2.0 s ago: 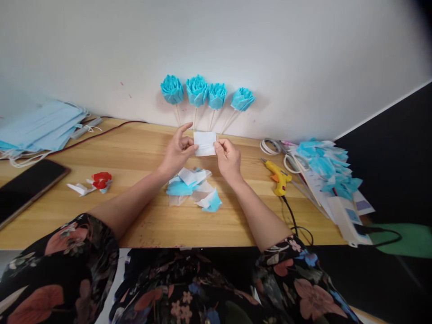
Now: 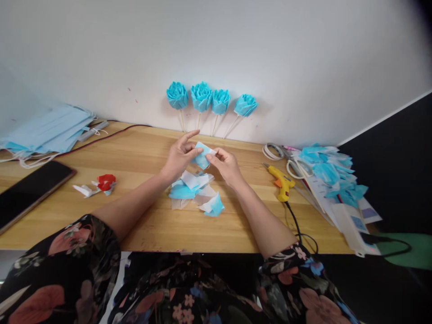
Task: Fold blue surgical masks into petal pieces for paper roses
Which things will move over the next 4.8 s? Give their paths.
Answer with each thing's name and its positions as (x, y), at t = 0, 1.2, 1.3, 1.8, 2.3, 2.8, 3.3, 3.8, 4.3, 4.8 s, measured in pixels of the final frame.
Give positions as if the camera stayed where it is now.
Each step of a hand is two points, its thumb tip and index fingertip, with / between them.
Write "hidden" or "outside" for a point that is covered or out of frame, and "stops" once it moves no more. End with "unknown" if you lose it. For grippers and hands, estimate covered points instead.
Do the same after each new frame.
white-backed blue mask square: (203, 156) (209, 162) (208, 161) (210, 156) (207, 166) (212, 157) stops
left hand: (204, 149)/(200, 131) (208, 154)/(206, 137) (207, 150)/(204, 135) (206, 153)/(201, 131) (209, 155)/(207, 132) (209, 152)/(206, 158) (208, 154)/(202, 160) (206, 153)/(200, 158) (202, 145)/(206, 144) (208, 155)/(204, 159)
right hand: (207, 153)/(209, 159) (212, 150)/(214, 157) (213, 149)/(214, 156) (218, 145)/(218, 153) (211, 151)/(211, 161) (217, 146)/(216, 154) (219, 145)/(219, 155) (220, 144)/(216, 156) (216, 146)/(216, 153) (217, 146)/(216, 152)

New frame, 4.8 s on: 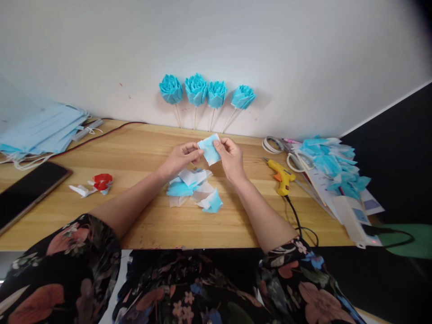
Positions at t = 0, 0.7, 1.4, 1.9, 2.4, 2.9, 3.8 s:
white-backed blue mask square: (210, 149) (207, 147) (217, 138) (211, 154) (209, 155) (205, 157) (206, 157)
left hand: (205, 151)/(201, 155) (202, 149)/(196, 155) (195, 144)/(194, 145) (192, 142)/(193, 145) (192, 143)/(193, 146) (201, 153)/(203, 150) (194, 144)/(192, 147)
right hand: (214, 141)/(214, 147) (218, 137)/(213, 147) (222, 140)/(219, 142) (224, 143)/(221, 147) (215, 153)/(214, 153) (210, 152)/(206, 152) (212, 150)/(207, 151)

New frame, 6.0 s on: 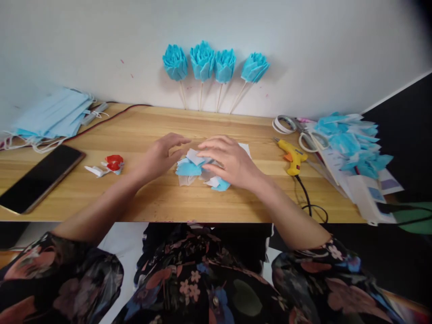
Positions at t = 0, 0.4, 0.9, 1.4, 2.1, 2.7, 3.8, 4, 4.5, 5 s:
blue mask square: (196, 157) (202, 137) (208, 130) (206, 135) (209, 139) (212, 133) (203, 134) (204, 132) (206, 139) (211, 131)
left hand: (186, 149)/(191, 142) (185, 122)/(192, 120) (205, 128)/(202, 116) (203, 132)/(199, 114) (205, 139)/(205, 119) (200, 128)/(201, 117) (201, 122)/(196, 132) (201, 123)/(194, 134) (206, 129)/(201, 136) (206, 135)/(203, 140)
right hand: (202, 165)/(195, 158) (211, 130)/(208, 135) (220, 124)/(219, 129) (216, 129)/(213, 128) (211, 133)/(210, 123) (218, 124)/(218, 129) (214, 128)/(214, 131) (216, 125)/(216, 131) (209, 129)/(207, 130) (219, 123)/(217, 129)

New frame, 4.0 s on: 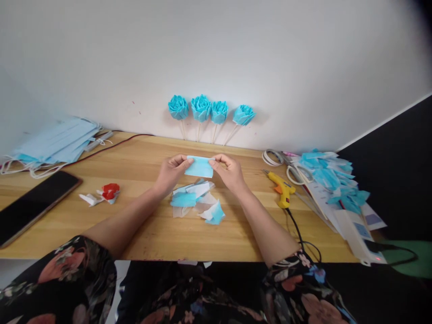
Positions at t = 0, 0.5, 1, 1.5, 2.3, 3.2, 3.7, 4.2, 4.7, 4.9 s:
white-backed blue mask square: hidden hidden hidden (233, 181) (233, 181) (224, 175) (220, 163) (206, 165) (195, 167) (201, 163)
blue mask square: (199, 167) (199, 174) (203, 167) (212, 168) (206, 185) stops
bunch of blue and white mask pieces: (190, 196) (190, 196) (190, 196) (189, 202) (186, 206) stops
left hand: (197, 159)/(191, 166) (201, 165)/(197, 169) (201, 169)/(198, 172) (207, 187)/(206, 190) (203, 173)/(201, 179) (200, 167)/(202, 173) (203, 171)/(207, 172) (199, 173)/(201, 150) (191, 157)/(196, 147) (200, 167)/(198, 147)
right hand: (210, 160)/(210, 165) (205, 164)/(202, 164) (213, 158)/(211, 162) (217, 158)/(214, 160) (232, 158)/(226, 156) (223, 161)/(220, 161) (228, 162)/(228, 164) (205, 158)/(208, 162) (205, 158)/(201, 154) (212, 152)/(208, 149)

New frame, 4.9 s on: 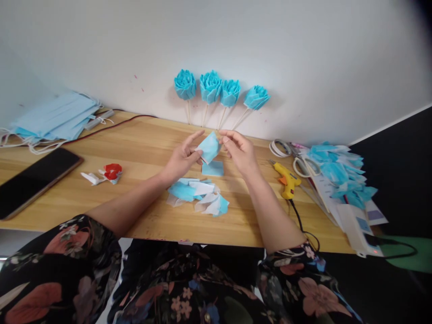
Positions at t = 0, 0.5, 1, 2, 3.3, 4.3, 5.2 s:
white-backed blue mask square: (208, 148) (212, 161) (210, 162) (215, 160) (212, 167) (215, 151) (209, 156)
left hand: (205, 152)/(204, 131) (208, 157)/(211, 136) (204, 155)/(204, 137) (200, 148)/(200, 136) (202, 159)/(207, 150) (199, 158)/(208, 164) (203, 155)/(205, 137)
right hand: (220, 136)/(215, 134) (215, 145)/(209, 141) (222, 151)/(215, 150) (224, 154)/(222, 149) (221, 162)/(217, 160) (224, 154)/(225, 156) (219, 154)/(220, 141)

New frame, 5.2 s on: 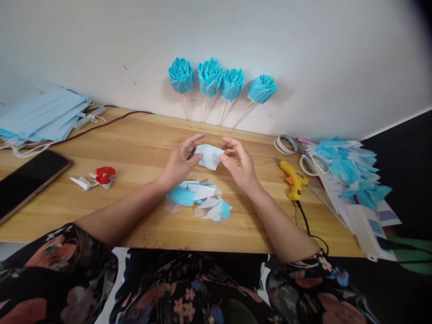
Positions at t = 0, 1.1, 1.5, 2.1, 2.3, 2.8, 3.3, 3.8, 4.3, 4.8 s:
bunch of blue and white mask pieces: (188, 194) (188, 194) (188, 194) (193, 189) (196, 189) (203, 181) (203, 187) (206, 183) (226, 175) (217, 178)
left hand: (203, 155)/(205, 135) (198, 152)/(196, 130) (198, 152)/(201, 135) (215, 176)/(226, 152) (216, 187)/(227, 161) (212, 180)/(216, 174) (214, 181)/(205, 184) (214, 171)/(211, 174) (211, 194)/(206, 195) (196, 203)/(192, 195)
right hand: (220, 155)/(221, 140) (226, 151)/(225, 138) (227, 152)/(222, 152) (209, 179)/(212, 182) (215, 174)/(214, 177) (221, 159)/(217, 161) (210, 169)/(212, 173) (220, 165)/(218, 169) (243, 150)/(239, 152) (241, 155)/(234, 154)

